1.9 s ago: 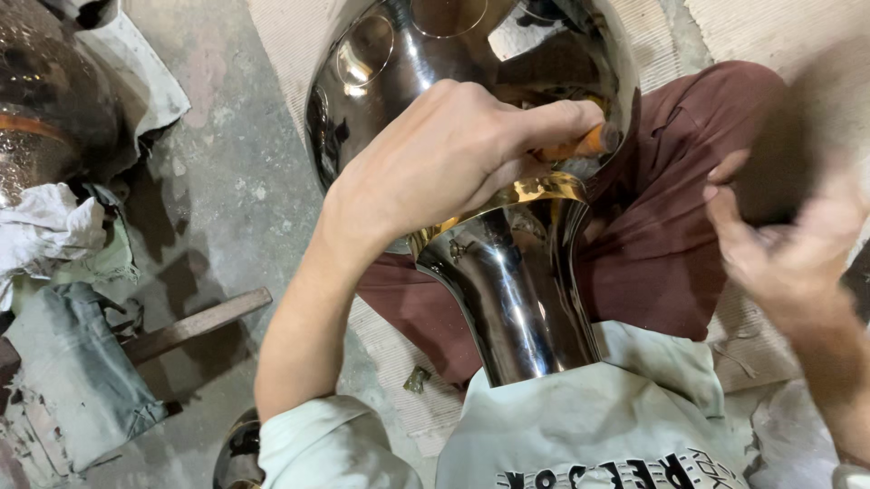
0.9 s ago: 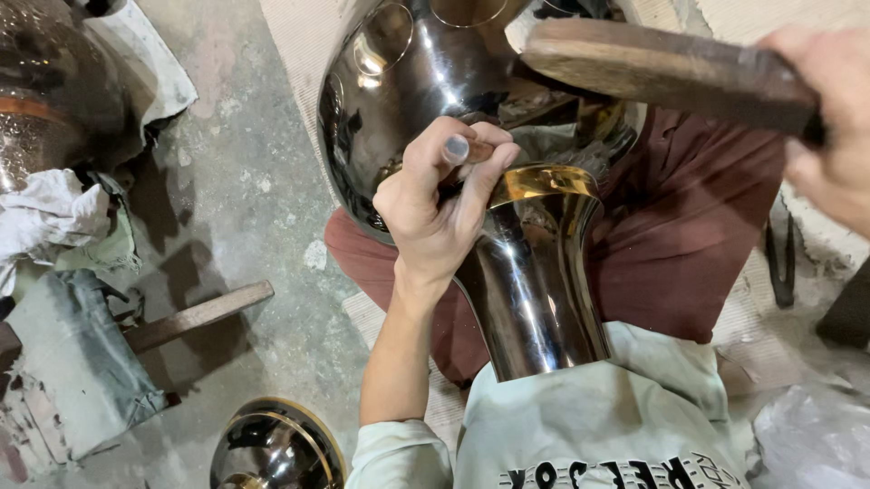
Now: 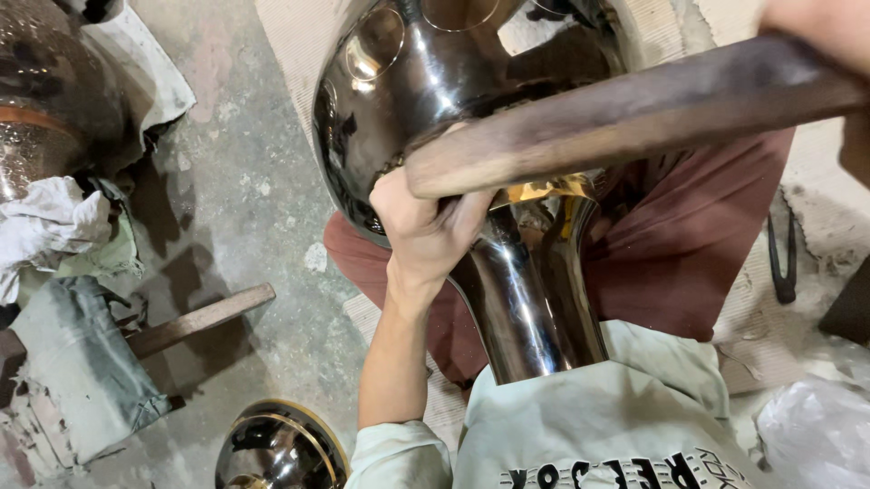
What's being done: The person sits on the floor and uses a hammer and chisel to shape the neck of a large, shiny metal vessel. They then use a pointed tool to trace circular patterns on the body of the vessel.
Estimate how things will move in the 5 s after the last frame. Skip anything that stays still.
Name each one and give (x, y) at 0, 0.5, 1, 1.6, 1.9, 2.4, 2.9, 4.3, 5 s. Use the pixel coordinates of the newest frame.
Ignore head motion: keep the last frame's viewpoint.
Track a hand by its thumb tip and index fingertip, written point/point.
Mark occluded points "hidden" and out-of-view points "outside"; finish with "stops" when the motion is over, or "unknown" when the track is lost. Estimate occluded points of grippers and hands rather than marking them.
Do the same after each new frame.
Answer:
small orange-handled chisel: hidden hidden (581, 154) (600, 139) (603, 147) (615, 171) (596, 148) hidden (566, 134)
flat wooden mallet stick: (639, 115) (687, 121) (698, 178) (719, 193) (654, 196) (787, 213) (696, 188) (621, 96) (729, 125)
left hand: (488, 174)/(475, 152) (524, 156)/(529, 114) (546, 162)/(582, 134) (569, 149)/(599, 124) (550, 150)/(619, 129) (588, 149)/(638, 140) (564, 153)/(602, 126) (503, 160)/(476, 153) (544, 161)/(558, 121)
right hand: (793, 93)/(768, 59) (803, 137)/(797, 108) (749, 199)/(773, 168) (688, 231)/(722, 208) (668, 242)/(688, 195) (688, 215)/(729, 192) (735, 220)/(758, 184) (796, 119)/(763, 60) (781, 177)/(773, 129)

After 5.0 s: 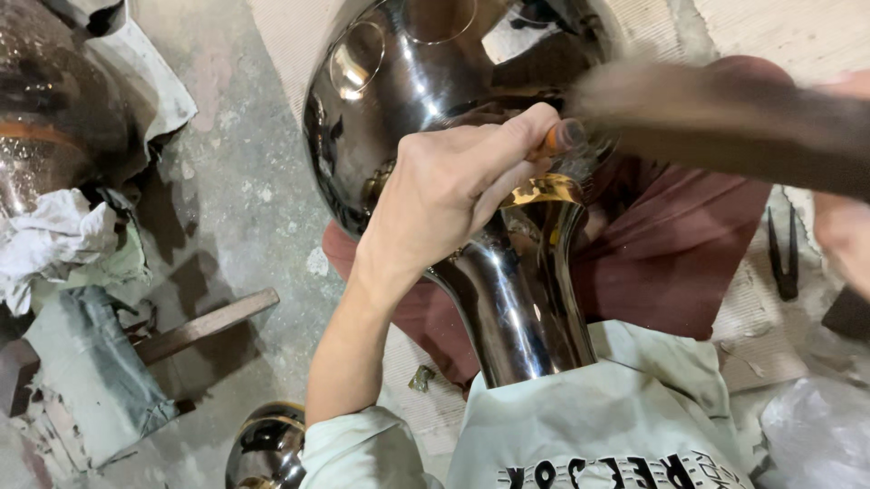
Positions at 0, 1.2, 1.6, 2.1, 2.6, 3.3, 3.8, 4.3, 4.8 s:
small orange-handled chisel: (557, 139) (596, 142) (602, 153) (610, 172) (593, 147) (480, 153) (503, 148) (526, 144) (583, 147)
flat wooden mallet stick: (727, 122) (672, 185) (789, 196) (791, 221) (799, 177) (667, 109) (636, 146) (847, 95) (839, 151)
left hand: (537, 166)/(548, 126) (552, 146)/(623, 109) (565, 153)/(635, 117) (587, 153)/(631, 141) (555, 165)/(601, 117) (517, 153)/(487, 135) (489, 178)/(483, 143) (525, 166)/(523, 129) (557, 169)/(588, 123)
right hand: (781, 173)/(771, 125) (672, 243)/(693, 208) (676, 229)/(722, 202) (693, 225)/(731, 214) (725, 217)/(765, 190) (770, 158)/(749, 92) (785, 142)/(764, 73) (799, 142)/(773, 75) (774, 183)/(777, 140)

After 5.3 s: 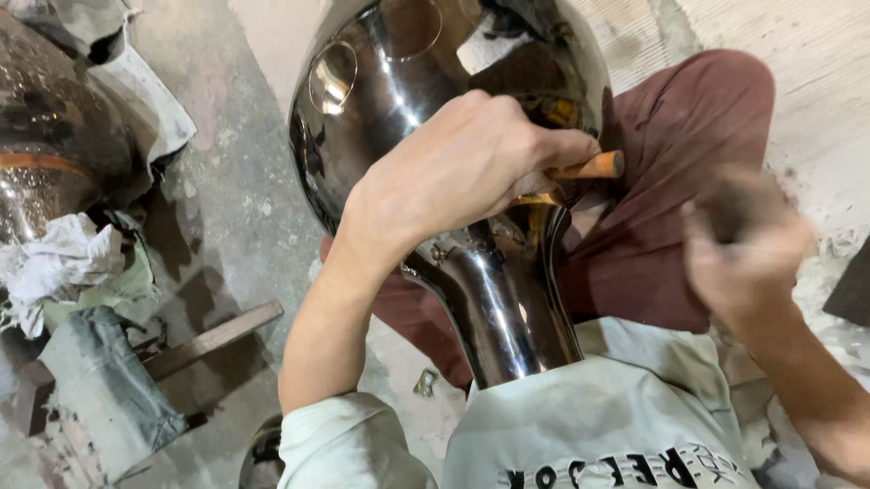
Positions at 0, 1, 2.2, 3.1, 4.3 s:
large shiny metal vessel with gold band: (451, 95) (450, 136) (430, 118) stops
small orange-handled chisel: (585, 167) (525, 326) (390, 166) (510, 140) hidden
flat wooden mallet stick: (730, 211) (638, 267) (664, 242) (665, 143) (684, 102)
left hand: (548, 164)/(590, 141) (536, 321)/(537, 303) (432, 185)/(412, 159) (493, 167)/(513, 108) (456, 163)/(460, 137)
right hand: (699, 211)/(715, 185) (595, 265)/(531, 286) (654, 249)/(682, 202) (733, 196)/(751, 157) (836, 103)/(835, 65)

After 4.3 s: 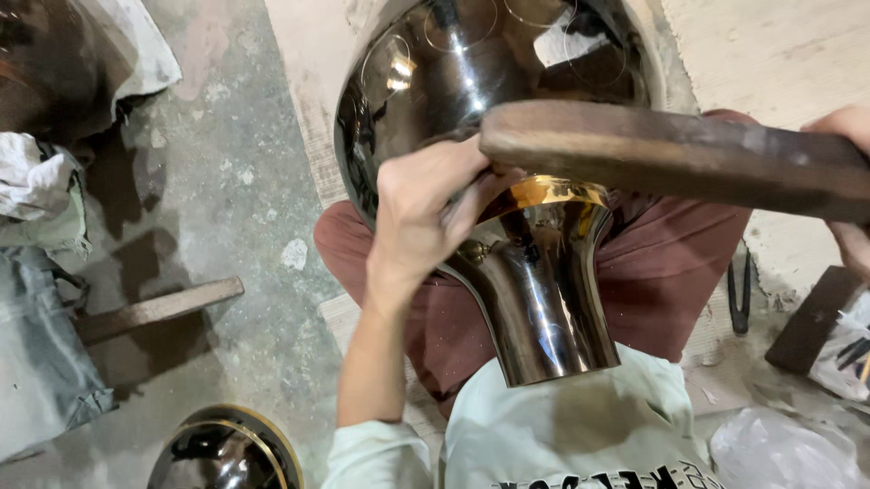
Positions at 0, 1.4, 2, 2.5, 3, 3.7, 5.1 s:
small orange-handled chisel: hidden hidden hidden (539, 140) (566, 155) (525, 151) (434, 132)
flat wooden mallet stick: (680, 153) (526, 121) (642, 137) (699, 159) (786, 154) (696, 106) (699, 115)
left hand: (482, 162)/(500, 135) (470, 189)/(460, 178) (492, 177)/(497, 171) (510, 170)/(546, 132) (513, 169)/(572, 121) (498, 169)/(515, 134) (484, 160)/(454, 121)
right hand: (798, 180)/(801, 149) (752, 110)/(757, 67) (765, 148)/(777, 100) (718, 218)/(742, 186) (709, 218)/(756, 195) (777, 190)/(770, 139) (765, 170)/(766, 159)

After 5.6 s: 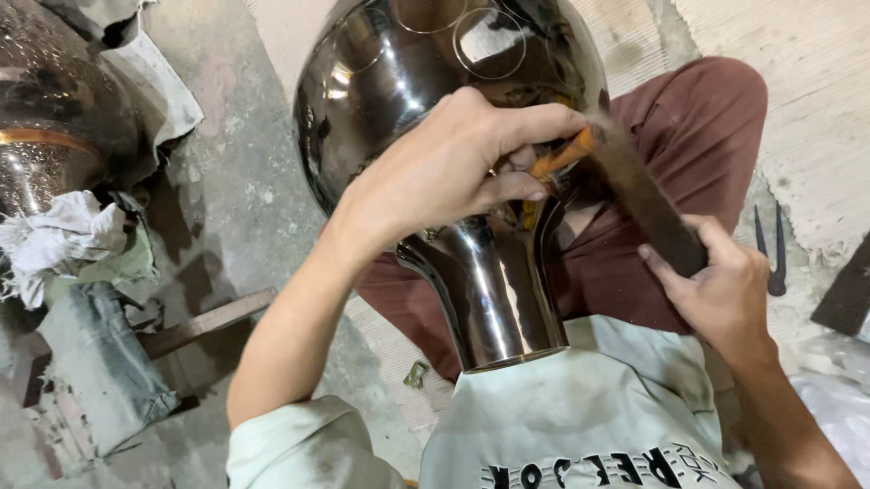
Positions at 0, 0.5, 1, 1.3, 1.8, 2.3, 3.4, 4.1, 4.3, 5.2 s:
small orange-handled chisel: (564, 155) (564, 159) (558, 157) (555, 159) (582, 172) (585, 202) (596, 205) (575, 158) (587, 169) (545, 151)
flat wooden mallet stick: (650, 201) (759, 166) (722, 180) (740, 162) (812, 156) (713, 265) (779, 233) (665, 209) (806, 195) (816, 76)
left hand: (544, 191)/(586, 115) (543, 198)/(586, 132) (546, 193)/(567, 127) (547, 197)/(560, 128) (546, 208)/(585, 147) (546, 233)/(597, 194) (553, 230)/(611, 188) (552, 199)/(590, 135) (552, 200)/(600, 145) (532, 189)/(536, 131)
right hand: (648, 247)/(680, 224) (666, 248)/(692, 238) (748, 209)/(767, 203) (758, 208)/(761, 198) (749, 259)/(780, 235) (701, 290)/(728, 269) (695, 274)/(716, 255) (677, 263)/(701, 216) (694, 254)/(740, 221) (775, 142)/(758, 175)

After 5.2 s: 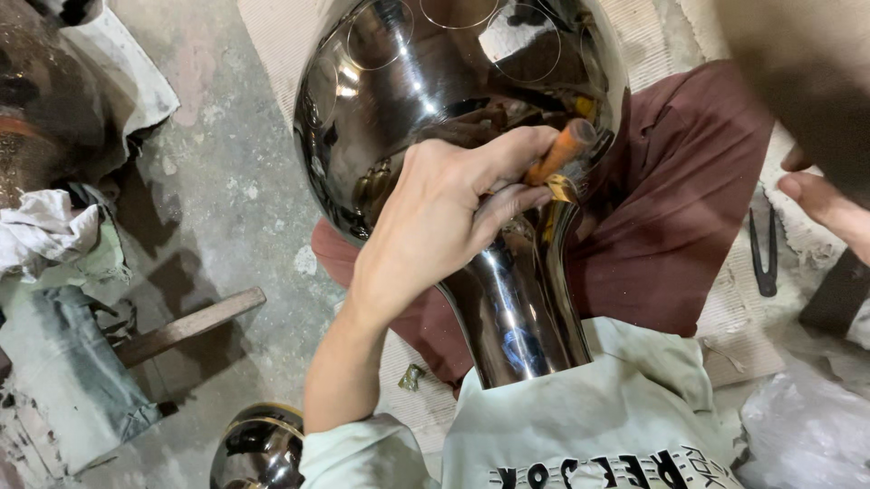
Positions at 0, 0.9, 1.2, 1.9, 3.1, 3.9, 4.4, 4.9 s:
large shiny metal vessel with gold band: (465, 125) (465, 125) (465, 125) (465, 125) (477, 140) (471, 142) (489, 142) (484, 131)
small orange-handled chisel: (559, 153) (480, 190) (464, 196) (467, 350) (523, 341) (305, 186) (339, 205) (319, 190)
flat wooden mallet stick: (809, 82) (613, 97) (489, 86) outside (728, 225) (744, 228) (744, 228) hidden
left hand: (544, 193)/(551, 133) (505, 193)/(481, 181) (500, 198)/(476, 188) (487, 335)/(464, 318) (528, 346)/(509, 331) (310, 154)/(322, 127) (337, 171)/(358, 154) (319, 159)/(333, 157)
right hand: (765, 145)/(747, 177) (683, 42)/(684, 70) (659, 30)/(666, 54) (801, 125)/(831, 115) (715, 156)/(741, 115) (635, 35)/(557, 38) (626, 13)/(589, 11) outside

